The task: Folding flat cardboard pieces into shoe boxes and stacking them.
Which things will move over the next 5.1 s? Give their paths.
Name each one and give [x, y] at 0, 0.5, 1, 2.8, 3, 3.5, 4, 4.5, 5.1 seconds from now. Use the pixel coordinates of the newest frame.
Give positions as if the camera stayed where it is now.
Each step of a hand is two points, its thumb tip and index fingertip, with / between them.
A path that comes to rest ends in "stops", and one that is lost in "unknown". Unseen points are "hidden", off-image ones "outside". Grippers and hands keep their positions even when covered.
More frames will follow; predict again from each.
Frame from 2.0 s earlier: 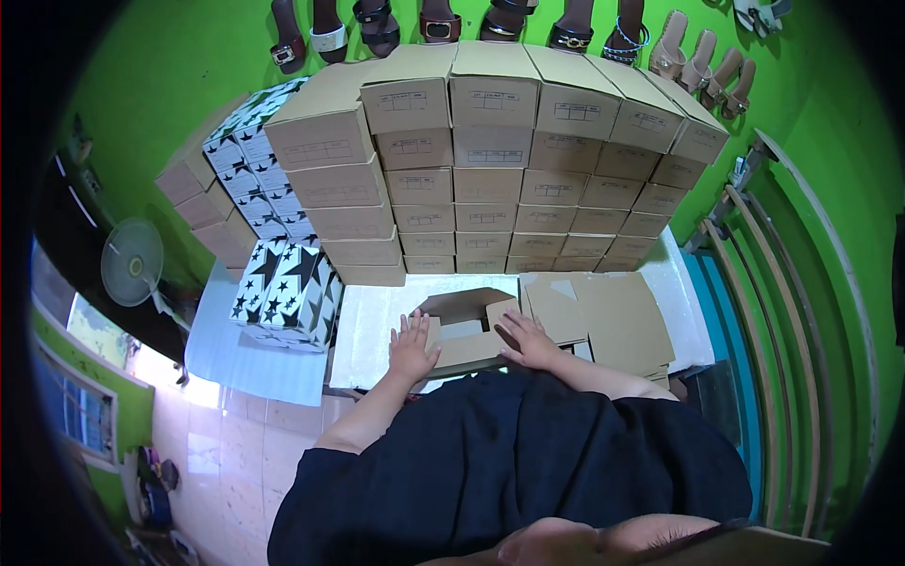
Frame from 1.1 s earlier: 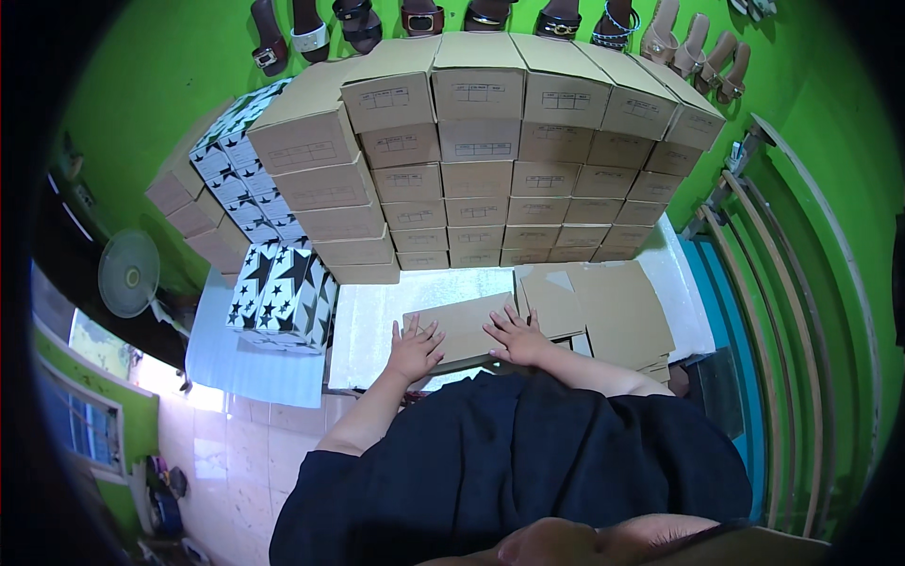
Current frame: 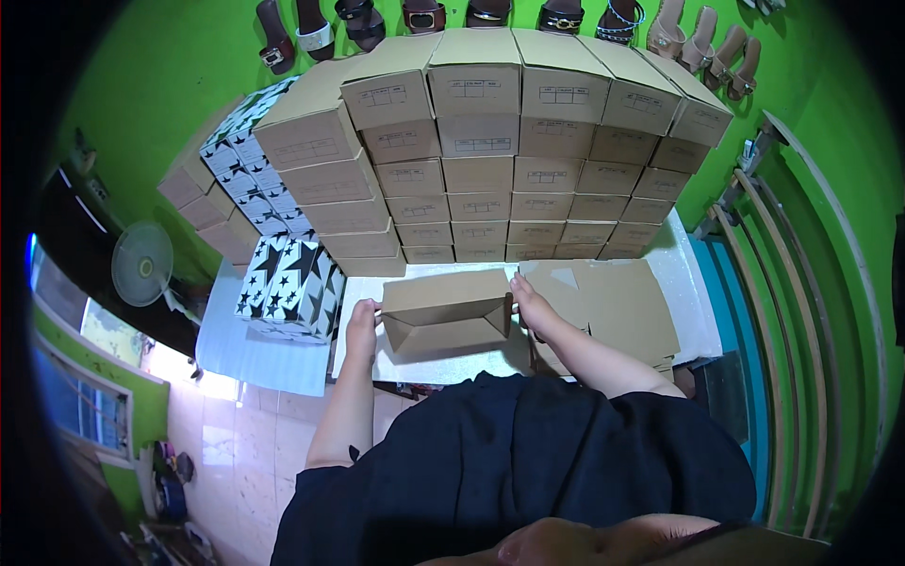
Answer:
brown cardboard shoe box: [445, 311] [454, 329] [452, 324] [457, 313] [461, 313] [461, 315] [465, 314] [460, 315] [451, 318]
left hand: [367, 301]/[378, 304] [406, 375]/[399, 341] [409, 362]/[397, 346] [419, 361]/[411, 336] [421, 360]/[413, 334] [421, 361]/[412, 334] [462, 350]/[444, 338] [469, 353]/[451, 338] [474, 370]/[470, 351]
right hand: [511, 283]/[516, 278] [519, 318]/[506, 326] [524, 323]/[516, 322] [497, 328]/[509, 293] [504, 273]/[521, 262] [488, 359]/[486, 349] [482, 365]/[483, 348] [479, 363]/[481, 346] [482, 371]/[472, 353]

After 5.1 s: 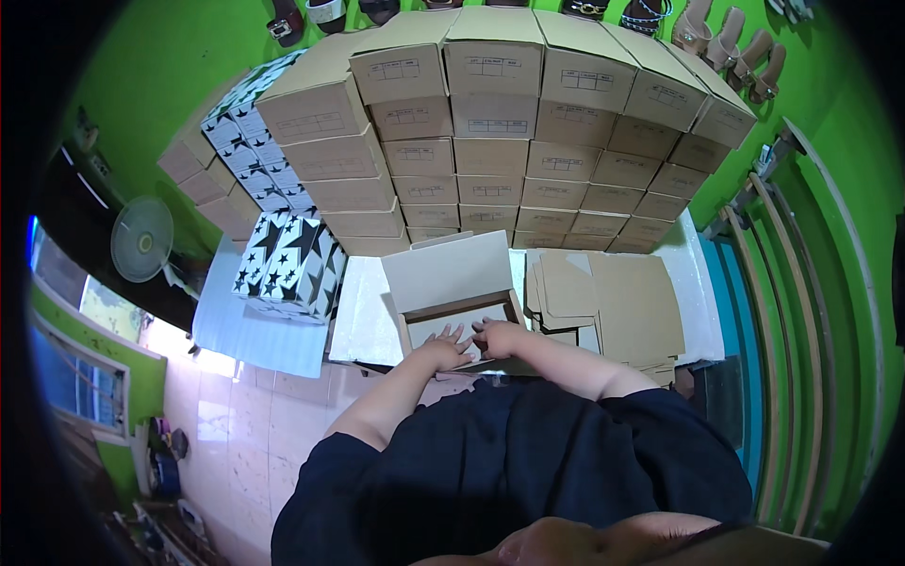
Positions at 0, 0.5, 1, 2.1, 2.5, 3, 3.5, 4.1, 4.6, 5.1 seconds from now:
brown cardboard shoe box: [454, 303] [457, 305] [457, 304] [455, 302] [458, 299] [460, 322] [467, 322] stops
left hand: [475, 358]/[471, 338] [466, 365]/[469, 334] [457, 354]/[461, 323] unknown
right hand: [482, 359]/[473, 340] [487, 356]/[465, 325] [484, 355]/[470, 321] [508, 362]/[494, 329] [511, 240]/[511, 237] [511, 320]/[516, 290] [508, 347]/[515, 304] [514, 347]/[518, 309] [516, 337]/[521, 306] [508, 362]/[494, 333]

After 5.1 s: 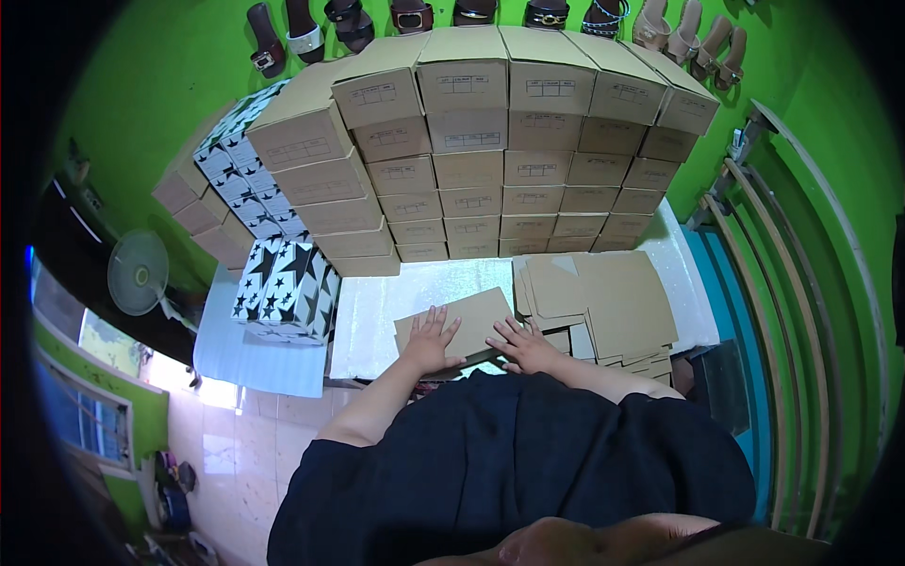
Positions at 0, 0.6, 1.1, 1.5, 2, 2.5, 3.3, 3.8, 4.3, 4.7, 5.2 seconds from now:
brown cardboard shoe box: [462, 330] [451, 328] [444, 322] [432, 325] [535, 278] [681, 285] [657, 236] stops
left hand: [463, 363]/[459, 318] [444, 369]/[439, 323] [432, 366]/[427, 324] [407, 352]/[402, 320] [425, 340]/[414, 308] [476, 338]/[458, 308] [478, 344]/[449, 308] unknown
right hand: [505, 367]/[488, 340] [521, 324]/[512, 295] [502, 311]/[476, 295] [490, 340]/[468, 318] [572, 343]/[580, 309] [677, 351]/[705, 323] [649, 239]/[672, 228] [639, 242]/[662, 234] [646, 248]/[670, 237] [597, 310]/[610, 283] [552, 324]/[558, 291]

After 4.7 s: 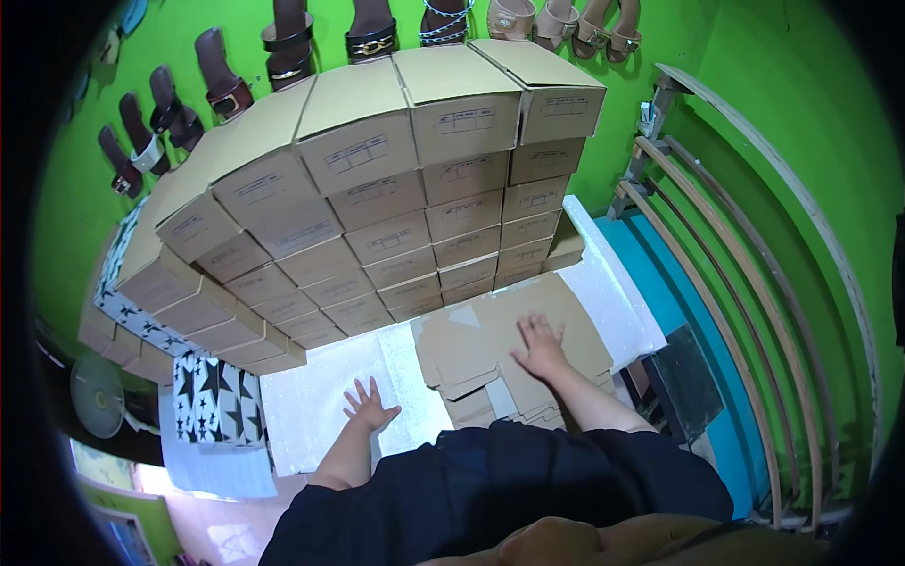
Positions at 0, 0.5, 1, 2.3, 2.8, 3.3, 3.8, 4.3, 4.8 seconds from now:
brown cardboard shoe box blank: [505, 340] [505, 340] [505, 340] [518, 347] [438, 398] [414, 407] [404, 378] [390, 376] [329, 403]
left hand: [402, 411]/[370, 379] [392, 423]/[375, 390] [380, 435]/[366, 402] [373, 435]/[363, 403] [375, 410]/[338, 367] [380, 415]/[362, 380] [354, 410]/[344, 372] [334, 412]/[327, 368] [255, 407]/[269, 358]
right hand: [514, 352]/[523, 318] [469, 379]/[468, 342] [474, 369]/[470, 354] [478, 364]/[477, 363] [414, 389]/[408, 386] [397, 407]/[391, 403] [478, 311]/[492, 302] [474, 294]/[464, 292] [401, 287]/[399, 280]

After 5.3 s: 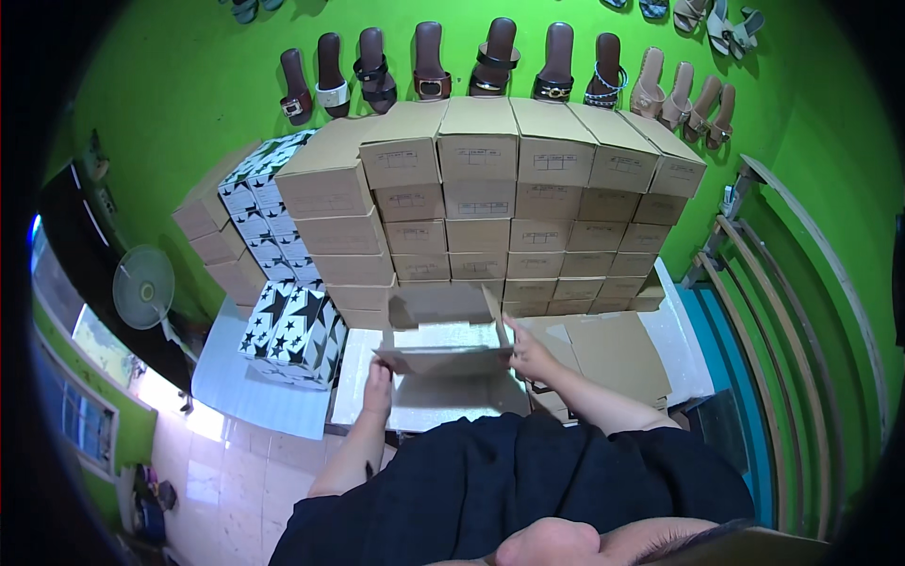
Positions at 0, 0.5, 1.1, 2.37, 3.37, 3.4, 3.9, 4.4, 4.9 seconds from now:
brown cardboard shoe box blank: [447, 347] [460, 376] [462, 378] [467, 376] [464, 371] [464, 371] [468, 377] [462, 371] [464, 371]
left hand: [384, 366]/[386, 354] [396, 387]/[409, 370] [405, 394]/[391, 369] [420, 403]/[424, 377] [432, 404]/[424, 376] [432, 405]/[422, 375] [435, 407]/[427, 365] [435, 405]/[422, 354] [436, 407]/[425, 357]
right hand: [500, 360]/[497, 352] [510, 402]/[509, 365] [521, 393]/[527, 363] [518, 374]/[490, 336] [515, 371]/[495, 336] [515, 371]/[495, 337] [525, 364]/[530, 333] [502, 402]/[498, 369] [499, 399]/[500, 369]

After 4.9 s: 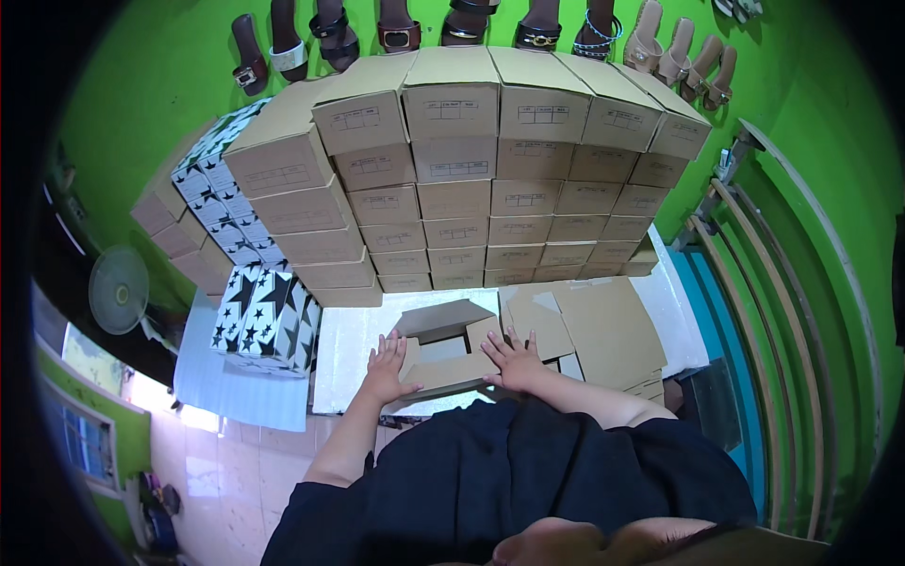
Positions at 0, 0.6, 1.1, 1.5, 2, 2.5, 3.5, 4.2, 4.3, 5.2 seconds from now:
left hand: [420, 390]/[403, 337] [417, 381]/[395, 339] [409, 375]/[388, 341] [410, 377]/[400, 345] [418, 381]/[419, 359] [412, 373]/[397, 337] [361, 370]/[371, 371] [389, 387]/[391, 380] [391, 384]/[393, 379] [398, 383]/[383, 356]
right hand: [485, 378]/[484, 344] [484, 368]/[484, 332] [477, 349]/[475, 311] [482, 375]/[470, 342] [480, 372]/[471, 350] [481, 347]/[496, 315] [508, 347]/[495, 358] [498, 364]/[500, 364] [500, 361]/[501, 361] [487, 319]/[500, 289]

